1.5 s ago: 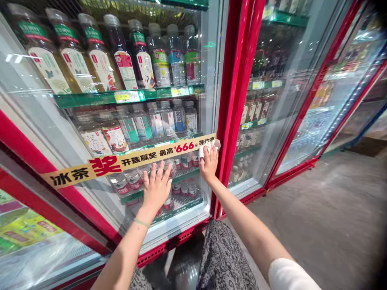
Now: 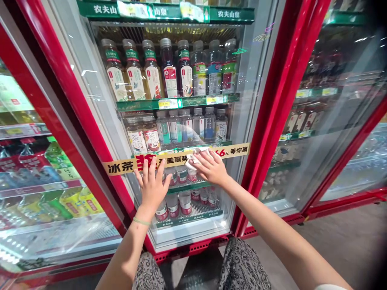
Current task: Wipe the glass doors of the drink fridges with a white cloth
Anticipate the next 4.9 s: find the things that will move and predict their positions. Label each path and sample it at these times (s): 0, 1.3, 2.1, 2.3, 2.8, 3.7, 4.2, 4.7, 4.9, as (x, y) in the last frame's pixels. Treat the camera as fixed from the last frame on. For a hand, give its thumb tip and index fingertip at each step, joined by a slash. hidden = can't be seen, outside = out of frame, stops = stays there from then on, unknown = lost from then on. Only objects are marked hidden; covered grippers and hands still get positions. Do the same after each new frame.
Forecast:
white cloth: (200, 157) (155, 186) (158, 203) (181, 174) (201, 162) (217, 189) (212, 192) (231, 196) (230, 202)
left hand: (170, 175)/(164, 160) (128, 188)/(134, 178) (127, 198)/(132, 187) (129, 197)/(132, 186) (158, 192)/(147, 180) (194, 195)/(185, 184) (190, 202)/(189, 190) (193, 206)/(194, 194) (193, 207)/(193, 195)
right hand: (196, 168)/(189, 158) (161, 196)/(147, 193) (167, 207)/(153, 210) (178, 188)/(170, 182) (196, 177)/(191, 167) (212, 197)/(213, 185) (209, 201)/(206, 191) (221, 203)/(222, 193) (223, 207)/(232, 198)

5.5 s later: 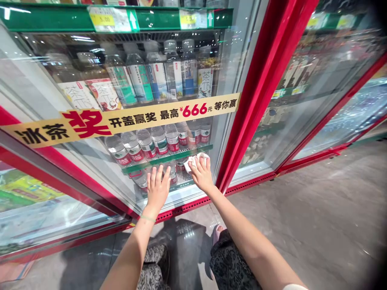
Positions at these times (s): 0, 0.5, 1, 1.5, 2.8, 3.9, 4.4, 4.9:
white cloth: (196, 162) (181, 173) (162, 176) (142, 160) (130, 199) (145, 215) (145, 201) (154, 205)
left hand: (168, 180)/(169, 169) (147, 186)/(147, 176) (135, 185)/(134, 174) (109, 189)/(105, 177) (105, 197)/(105, 196) (112, 203)/(116, 201) (121, 203)/(125, 201) (129, 201)/(133, 196)
right hand: (195, 173)/(191, 164) (177, 182)/(170, 176) (163, 181)/(152, 179) (146, 171)/(131, 167) (139, 200)/(122, 207) (152, 216)/(143, 219) (153, 204)/(140, 207) (160, 206)/(147, 207)

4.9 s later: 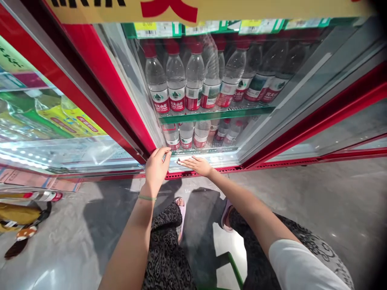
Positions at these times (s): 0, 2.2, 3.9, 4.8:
white cloth: (185, 163) (236, 162) (180, 171) (199, 155)
left hand: (169, 153)/(172, 150) (208, 159)/(210, 157) (157, 151)/(161, 149) (185, 148)/(188, 144)
right hand: (191, 165)/(179, 163) (234, 159)/(233, 149) (182, 163)/(183, 158) (207, 158)/(195, 158)

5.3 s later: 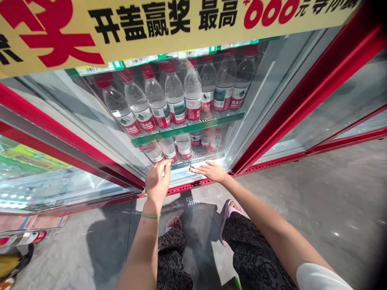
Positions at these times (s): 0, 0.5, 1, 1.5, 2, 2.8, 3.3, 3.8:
white cloth: (197, 168) (209, 142) (196, 123) (136, 159) (94, 130) (83, 103) (158, 38) (206, 40)
left hand: (168, 165)/(171, 161) (157, 162)/(159, 157) (117, 151)/(121, 144) (84, 156)/(86, 147) (63, 167)/(55, 141) (13, 154)/(4, 119) (57, 105)/(34, 49) (128, 46)/outside
right hand: (203, 168)/(192, 167) (202, 150)/(199, 139) (181, 145)/(173, 130) (145, 163)/(120, 163) (117, 151)/(84, 145) (108, 123)/(63, 103) (161, 91)/(134, 57) (205, 73)/(190, 45)

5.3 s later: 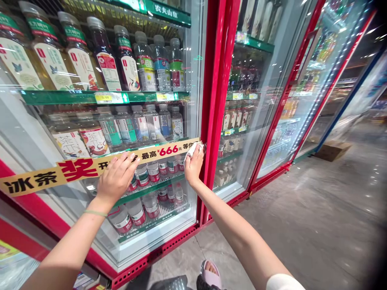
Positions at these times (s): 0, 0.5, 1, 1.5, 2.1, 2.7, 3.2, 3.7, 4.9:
white cloth: (193, 151) (190, 145) (147, 159) (111, 158) (59, 177) (61, 187) (94, 164) (131, 154) (186, 164)
left hand: (133, 169)/(141, 160) (133, 170)/(141, 159) (93, 185)/(97, 172) (68, 190)/(73, 182) (24, 202)/(21, 190) (17, 204)/(14, 193) (38, 201)/(32, 185) (83, 181)/(88, 166) (114, 176)/(115, 163)
right hand: (188, 159)/(197, 147) (180, 156)/(186, 142) (149, 171)/(140, 160) (115, 176)/(97, 169) (68, 192)/(35, 188) (72, 197)/(37, 194) (99, 182)/(76, 173) (135, 168)/(125, 156) (182, 169)/(182, 158)

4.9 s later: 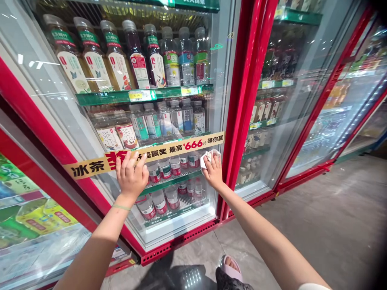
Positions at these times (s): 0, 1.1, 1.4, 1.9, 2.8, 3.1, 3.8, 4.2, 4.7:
white cloth: (209, 159) (215, 155) (181, 164) (151, 169) (116, 191) (129, 205) (155, 171) (181, 170) (208, 162)
left hand: (144, 168)/(145, 156) (145, 168)/(146, 156) (143, 172)/(145, 160) (108, 202)/(111, 189) (81, 228)/(91, 216) (85, 227)/(94, 215) (128, 204)/(129, 192) (152, 194)/(153, 182) (157, 187)/(158, 175)
right hand: (204, 164)/(205, 152) (204, 163)/(211, 150) (180, 174)/(175, 164) (145, 183)/(137, 172) (123, 203)/(106, 201) (139, 208)/(123, 209) (156, 186)/(146, 179) (179, 182)/(172, 174) (200, 171)/(203, 159)

